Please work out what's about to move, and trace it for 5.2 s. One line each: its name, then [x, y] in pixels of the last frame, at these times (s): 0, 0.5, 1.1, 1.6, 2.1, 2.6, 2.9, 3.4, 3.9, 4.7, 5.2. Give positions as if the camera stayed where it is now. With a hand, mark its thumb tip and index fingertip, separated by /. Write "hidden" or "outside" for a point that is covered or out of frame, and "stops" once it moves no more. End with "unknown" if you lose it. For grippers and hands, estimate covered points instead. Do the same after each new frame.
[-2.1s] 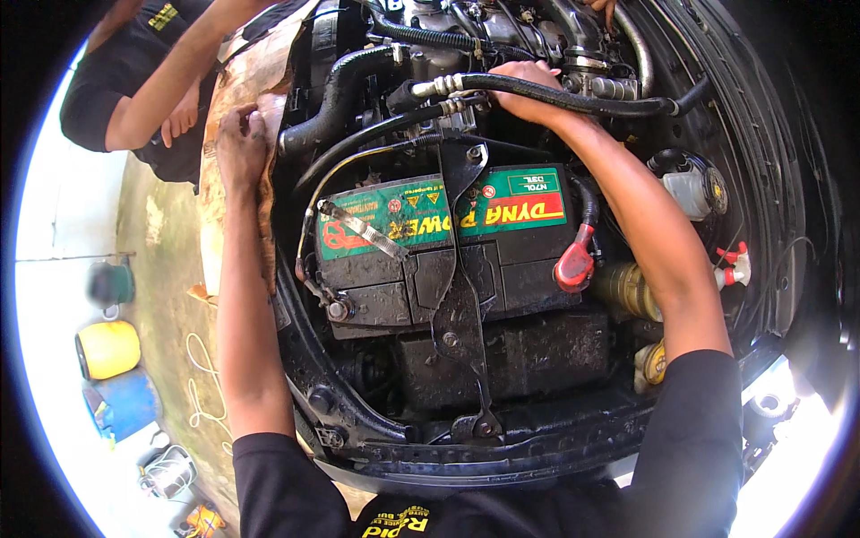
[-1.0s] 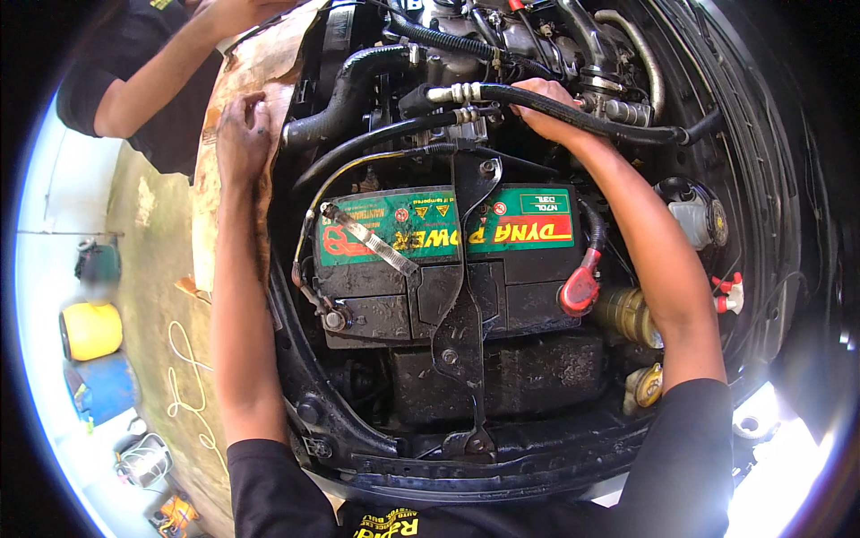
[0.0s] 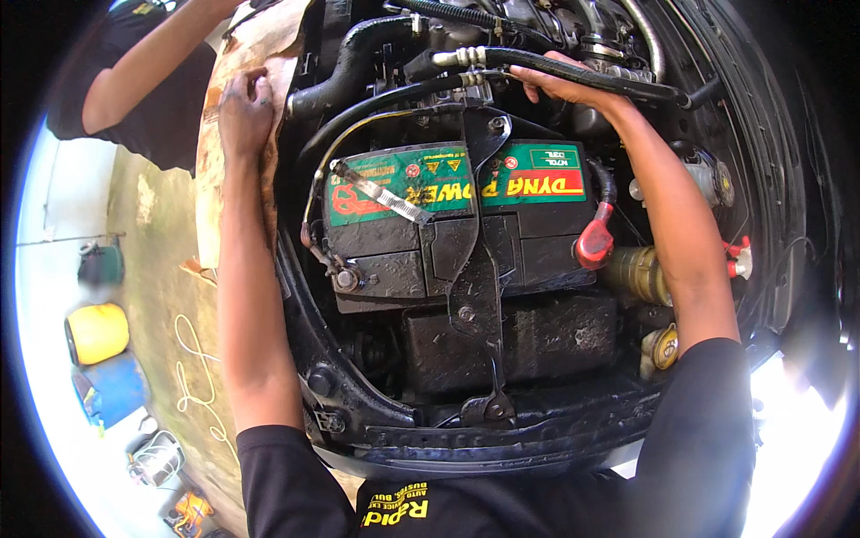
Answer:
small metal wrench: [501, 74] [507, 79] [513, 84] [517, 82] [510, 87] [516, 81] [512, 82] [522, 76] [511, 83] [514, 82] [507, 83]
right hand: [510, 72]/[538, 98] [547, 59]/[554, 83] [525, 87]/[535, 98] [530, 78]/[546, 96] [515, 80]/[530, 95] [522, 72]/[540, 90] [523, 73]/[540, 89] [528, 74]/[542, 87] [512, 80]/[521, 86] [517, 74]/[527, 88] [520, 76]/[531, 89]

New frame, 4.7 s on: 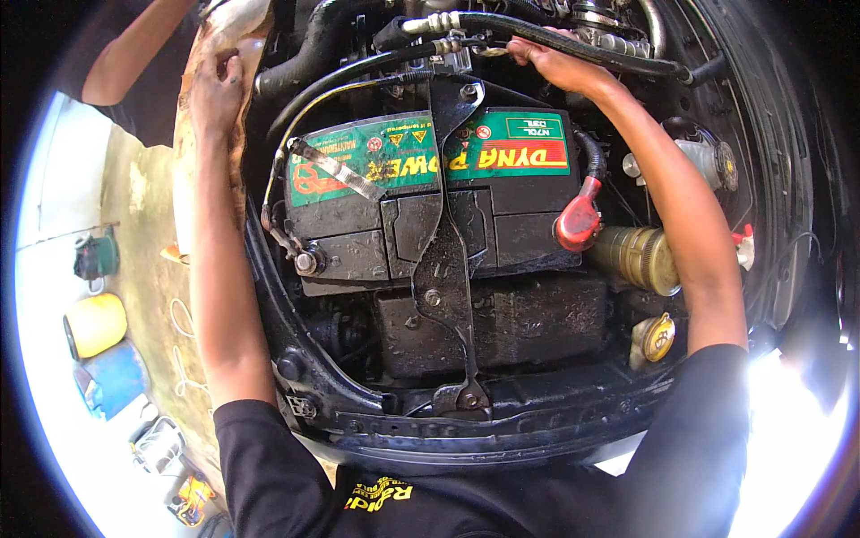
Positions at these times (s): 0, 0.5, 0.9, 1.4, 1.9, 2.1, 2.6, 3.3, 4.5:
small metal wrench: [499, 51] [492, 52] [504, 46] [485, 54] [488, 55] [481, 48] [496, 58] [497, 54] [486, 55]
left hand: [236, 56]/[232, 50] [237, 54]/[233, 49] [234, 57]/[230, 49] [235, 56]/[231, 49] [235, 57]/[230, 49] [237, 53]/[231, 47] [234, 59]/[228, 52] [233, 56]/[229, 51] [319, 49]/[301, 27]
right hand: [501, 43]/[513, 58] [505, 44]/[518, 59] [517, 41]/[537, 57] [490, 48]/[509, 65] [491, 50]/[513, 67] [484, 47]/[506, 62] [496, 55]/[517, 69] [504, 53]/[522, 67] [499, 56]/[512, 63]

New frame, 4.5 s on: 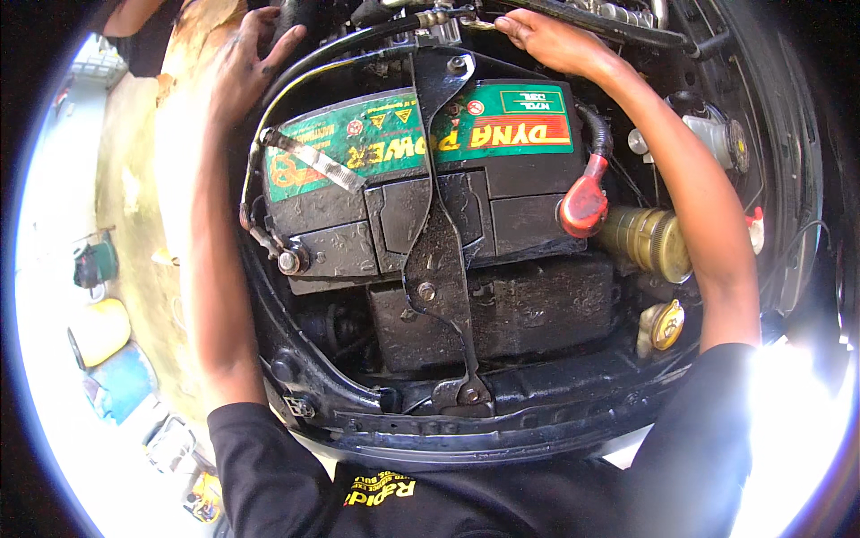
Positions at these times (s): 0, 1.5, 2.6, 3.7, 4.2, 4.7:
small metal wrench: [486, 26] [491, 21] hidden hidden [500, 9] [486, 13]
left hand: [303, 26]/[283, 5] [342, 12]/[341, 2] [359, 33]/[350, 31] [356, 32]/[348, 28] [364, 36]/[355, 29] [360, 42]/[352, 36]
right hand: [501, 26]/[514, 34] [507, 20]/[514, 22] outside/[510, 23] [521, 7]/outside [520, 14]/[522, 16] [499, 14]/[509, 21]

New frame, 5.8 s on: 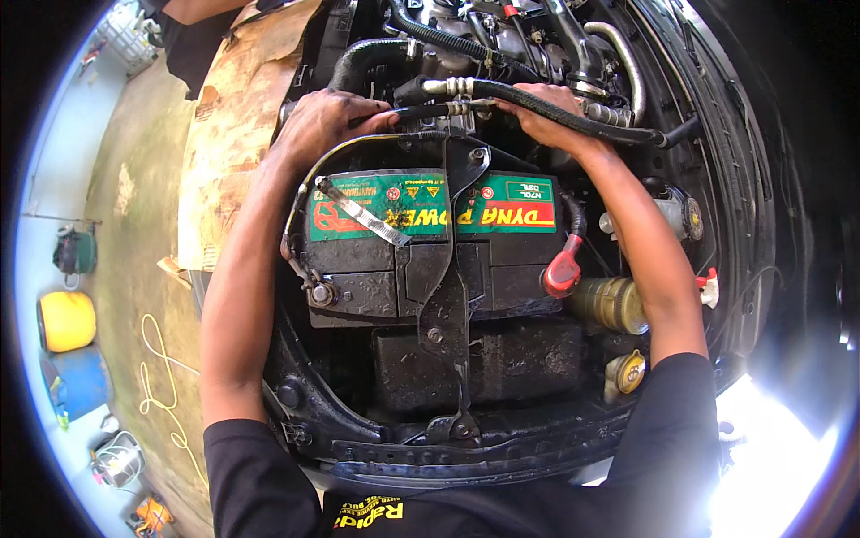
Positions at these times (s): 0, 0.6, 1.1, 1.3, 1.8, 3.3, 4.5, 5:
small metal wrench: [486, 102] [498, 138] [486, 115] [487, 108] [482, 101] [489, 114] hidden [478, 93]
right hand: [512, 97]/[512, 99] [502, 132]/[504, 135] [495, 124]/[502, 135] [491, 116]/[504, 124] [486, 113]/[504, 123] [501, 126]/[507, 125] [516, 97]/[516, 115] [492, 91]/[495, 93]

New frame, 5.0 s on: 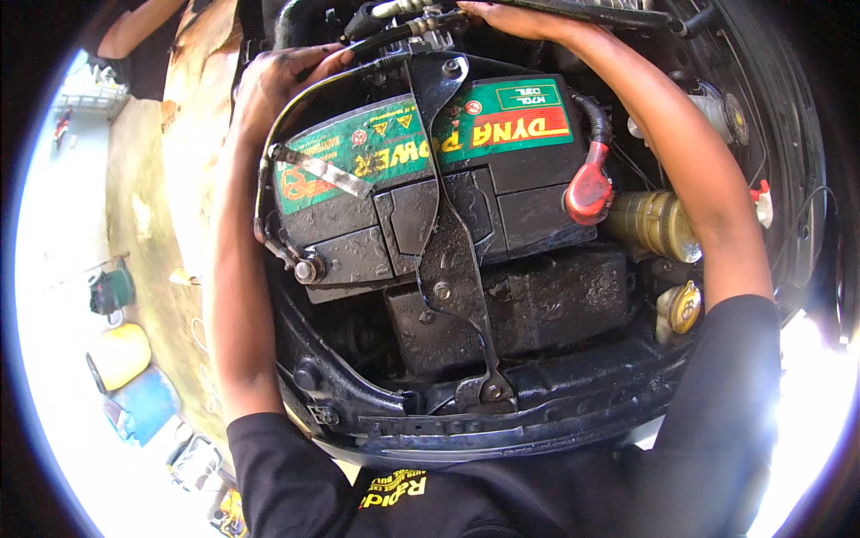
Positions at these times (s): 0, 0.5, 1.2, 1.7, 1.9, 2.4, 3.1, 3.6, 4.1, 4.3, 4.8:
small metal wrench: [454, 12] [468, 6] [487, 11] [443, 18] [448, 16] [470, 12] [497, 12] hidden hidden hidden hidden
left hand: [346, 58]/[336, 50] [346, 57]/[337, 48] [347, 57]/[339, 46] [341, 58]/[332, 51] [342, 59]/[332, 51] [340, 60]/[325, 64] [342, 57]/[330, 59] [328, 62]/[317, 63] [342, 53]/[326, 63] [340, 51]/[325, 67] [340, 51]/[315, 74]
right hand: [468, 6]/[474, 9] outside/[491, 1] [513, 5]/[514, 11] [471, 4]/[478, 8] [469, 6]/[478, 5] [491, 13]/[492, 27] [502, 12]/[506, 17] [495, 8]/[488, 13] outside/[480, 3] outside outside

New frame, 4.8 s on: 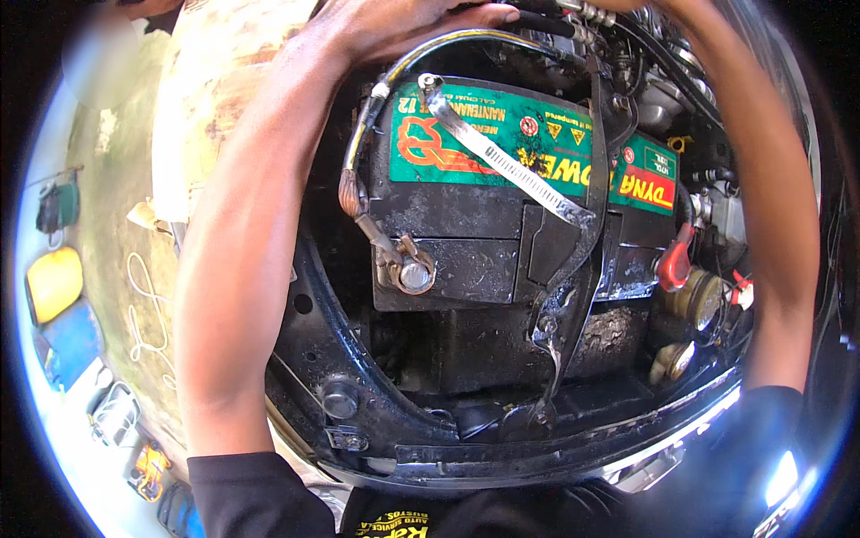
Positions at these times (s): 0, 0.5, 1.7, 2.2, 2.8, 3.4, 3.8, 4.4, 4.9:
small metal wrench: hidden hidden hidden hidden outside [621, 14] [604, 0] outside outside
left hand: [514, 12]/[450, 14] [514, 12]/[442, 16] [508, 12]/[474, 15] [505, 7]/[475, 8] outside [577, 20]/[587, 19] [587, 15]/[601, 13] [591, 14]/[580, 8] outside
right hand: [601, 8]/[597, 14] [599, 6]/[597, 13] [610, 8]/[609, 15] [613, 1]/[611, 8] outside/[585, 3] [608, 6]/[608, 17] outside [668, 290]/[689, 263] [641, 285]/[655, 264]

